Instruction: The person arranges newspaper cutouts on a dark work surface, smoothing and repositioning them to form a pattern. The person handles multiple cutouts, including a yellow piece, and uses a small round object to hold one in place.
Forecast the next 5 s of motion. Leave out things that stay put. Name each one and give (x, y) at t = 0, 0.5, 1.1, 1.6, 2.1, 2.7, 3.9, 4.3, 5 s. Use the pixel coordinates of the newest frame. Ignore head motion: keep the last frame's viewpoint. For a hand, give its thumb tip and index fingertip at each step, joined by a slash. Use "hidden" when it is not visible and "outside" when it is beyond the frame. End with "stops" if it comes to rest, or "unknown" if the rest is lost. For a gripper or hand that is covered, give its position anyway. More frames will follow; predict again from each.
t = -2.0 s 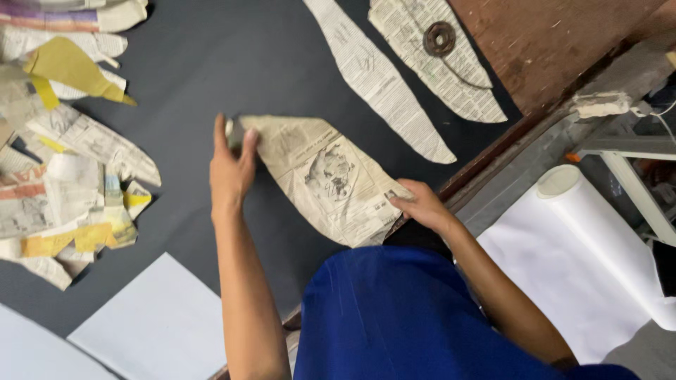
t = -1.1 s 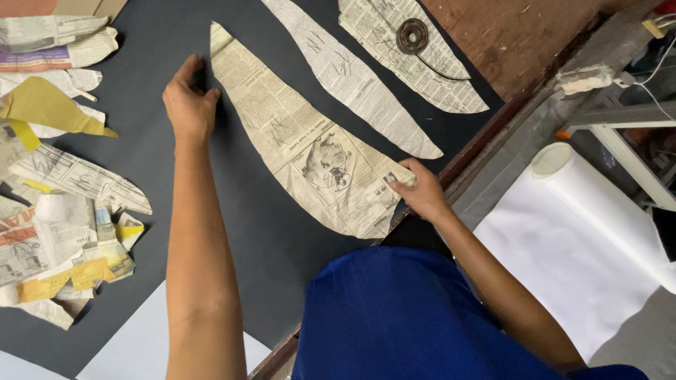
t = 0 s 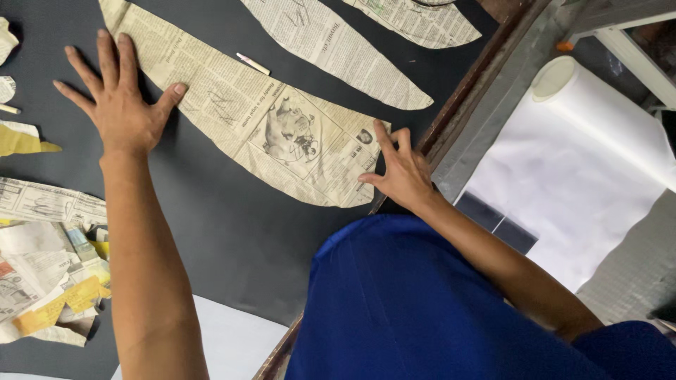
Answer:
wide newspaper cutout with cartoon: (259, 118) (251, 114) (260, 129) (263, 132) (260, 124) (262, 115) (274, 127) stops
bunch of newspaper and yellow cutouts: (48, 248) (48, 248) (48, 248) (48, 248) (48, 248) (48, 248) (48, 248) (48, 248) (18, 269)
left hand: (191, 88)/(122, 37) (182, 87)/(106, 30) (166, 82)/(113, 39) (202, 79)/(156, 41) (165, 34)/(110, 5) (163, 17)/outside (305, 247)/(285, 233) (191, 278)/(152, 284) (83, 281)/(18, 297)
right hand: (361, 183)/(380, 121) (361, 187)/(388, 121) (364, 197)/(392, 129) (366, 197)/(393, 130) (367, 194)/(393, 127) (368, 190)/(395, 125) (324, 229)/(302, 222) (312, 251)/(282, 244) (292, 240)/(269, 233)

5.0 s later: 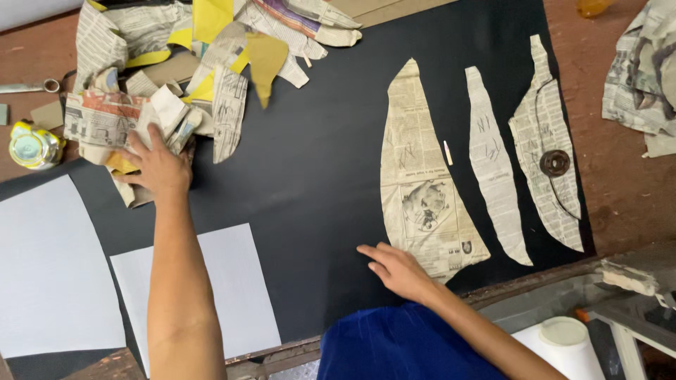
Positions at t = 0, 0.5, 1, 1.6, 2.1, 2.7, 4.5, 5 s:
newspaper cutout with purple stripe: (306, 23) (306, 23) outside outside outside outside stops
bright yellow paper cutout: (211, 19) (211, 19) (211, 19) (211, 19) outside (272, 16) outside outside
left hand: (191, 154)/(153, 124) (306, 188)/(287, 172) (307, 191)/(291, 177) (307, 188)/(292, 174) stops
right hand: (371, 263)/(359, 244) (326, 105)/(322, 83) (286, 29)/(284, 7) (272, 32)/outside outside (288, 31)/(288, 5) (206, 10)/outside outside

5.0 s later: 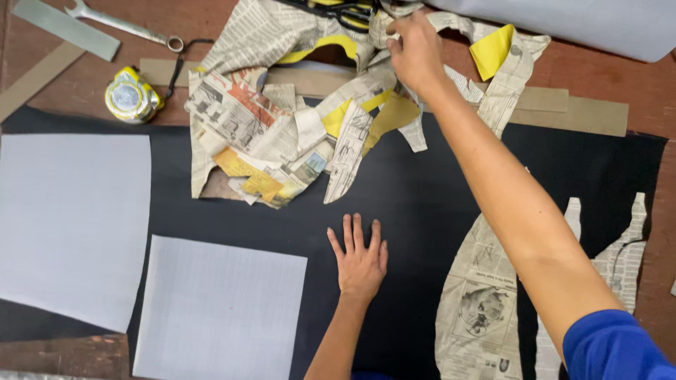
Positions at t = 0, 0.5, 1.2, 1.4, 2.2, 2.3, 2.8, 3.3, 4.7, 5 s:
long curved newspaper strip with yellow tip: (254, 37) (254, 37) (254, 37) (254, 37) (254, 37) (254, 37) (254, 37) (254, 37) (254, 37) (295, 12)
black scissors: (340, 11) (320, 8) (443, 0) (479, 50) (488, 96) stops
bunch of newspaper and yellow cutouts: (301, 137) (301, 137) (301, 137) (301, 137) (301, 137) (299, 151) (356, 127) (408, 105) (394, 54) (394, 54)
large newspaper cutout with red band: (203, 164) (203, 164) (203, 164) (203, 164) (203, 164) (203, 164) (203, 164) (198, 147) (159, 106) (189, 7)
broad newspaper cutout with yellow trim: (322, 37) (322, 37) (322, 37) (322, 37) (322, 37) (322, 37) (322, 37) (322, 37) (322, 37) (334, 58)
left hand: (386, 243)/(376, 221) (387, 246)/(377, 222) (386, 248)/(377, 223) (386, 247)/(377, 223) (385, 248)/(377, 224) (385, 248)/(377, 223) (309, 240)/(298, 222) (177, 170)/(176, 157) (172, 13)/outside (339, 65)/(343, 11)
right hand: (393, 38)/(393, 26) (347, 36)/(342, 2) (436, 29)/(448, 14) (483, 72)/(490, 59) (370, 92)/(374, 70) (312, 168)/(309, 119) unknown

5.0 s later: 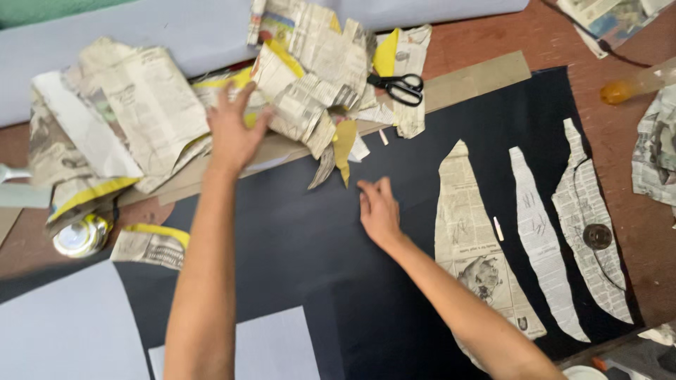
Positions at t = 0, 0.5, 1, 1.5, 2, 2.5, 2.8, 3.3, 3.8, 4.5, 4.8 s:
long curved newspaper strip with yellow tip: (217, 97) (220, 103) (273, 157) (311, 257) (380, 268) (381, 270) (384, 263) (373, 248) (370, 242) (366, 248) (363, 247)
broad newspaper cutout with yellow trim: (267, 123) (286, 134) (305, 148) (321, 159) (321, 159) (321, 159) (321, 159) (321, 159) (283, 101) (293, 98) (287, 87)
long brown cardboard strips: (465, 82) (465, 82) (465, 82) (465, 82) (465, 82) (465, 82) (465, 82) (465, 82) (465, 82) (298, 154) (290, 144)
left hand: (267, 123)/(252, 83) (203, 82)/(181, 33) (263, 183)/(240, 123) (324, 236)/(299, 198) (380, 236)/(379, 212) (410, 275)/(399, 229) (412, 265)/(402, 219) (369, 192)/(373, 168) (349, 140)/(339, 115) (365, 145)/(359, 116) (360, 119)/(353, 97)
right hand: (362, 195)/(358, 182) (356, 210)/(351, 195) (332, 229)/(334, 178) (400, 348)/(387, 328) (433, 345)/(437, 322) (453, 367)/(465, 339) (455, 370)/(463, 348) (445, 373)/(447, 350) (445, 367)/(447, 345) (442, 364)/(444, 343) (442, 362)/(444, 341)

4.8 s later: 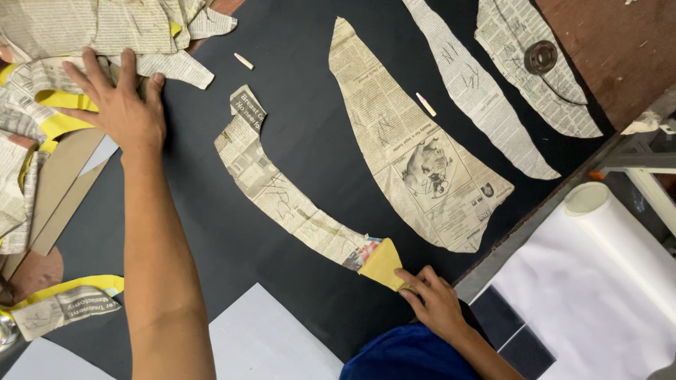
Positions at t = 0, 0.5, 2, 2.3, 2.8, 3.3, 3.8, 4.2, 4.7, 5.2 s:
long curved newspaper strip with yellow tip: (290, 209) (294, 208) (314, 217) (317, 209) (319, 210) (317, 207) (320, 207) (322, 204) (324, 202) (327, 198)
long brown cardboard strips: (66, 185) (62, 159) hidden hidden hidden hidden hidden hidden hidden hidden
left hand: (164, 83)/(133, 59) (146, 96)/(115, 57) (310, 197)/(268, 157) (312, 198)/(267, 154) (307, 200)/(267, 153) (290, 199)/(262, 153) (293, 198)/(265, 151) (290, 196)/(265, 149) (367, 257)/(374, 248) (406, 269)/(403, 254)
right hand: (403, 294)/(398, 273) (403, 292)/(398, 270) (406, 285)/(401, 258) (409, 281)/(405, 257) (418, 286)/(408, 268) (421, 286)/(412, 264) (432, 296)/(420, 283) (437, 300)/(425, 284) (429, 281)/(432, 266) (416, 276)/(412, 258)

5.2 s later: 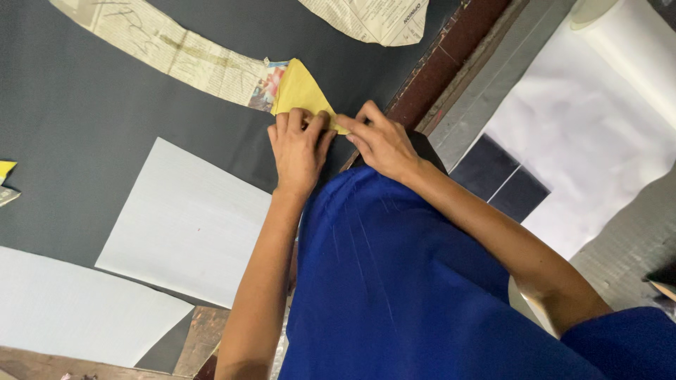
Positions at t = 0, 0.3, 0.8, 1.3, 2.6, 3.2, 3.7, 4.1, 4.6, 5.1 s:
long curved newspaper strip with yellow tip: (180, 53) (171, 55) (184, 115) (184, 115) (184, 115) (184, 115) (184, 115) (218, 124) (219, 127) (225, 128)
short newspaper strip with yellow edge: (7, 184) (7, 184) (7, 184) (7, 184) (250, 214) (273, 126) (234, 53) (243, 55) (237, 58) (254, 66)
left hand: (334, 133)/(326, 115) (332, 136)/(325, 118) (189, 159)/(185, 156) (36, 161)/(23, 152) (155, 229)/(127, 167) (199, 160)/(160, 86) (109, 2)/outside (180, 45)/(124, 1) (168, 46)/(138, 7) (176, 45)/(137, 7)
right hand: (349, 138)/(339, 118) (351, 136)/(341, 119) (347, 140)/(342, 131) (309, 146)/(304, 134) (224, 214)/(203, 215) (315, 145)/(290, 113) (284, 89)/(285, 73) (277, 85)/(266, 46) (210, 71)/(186, 33) (290, 119)/(266, 92)

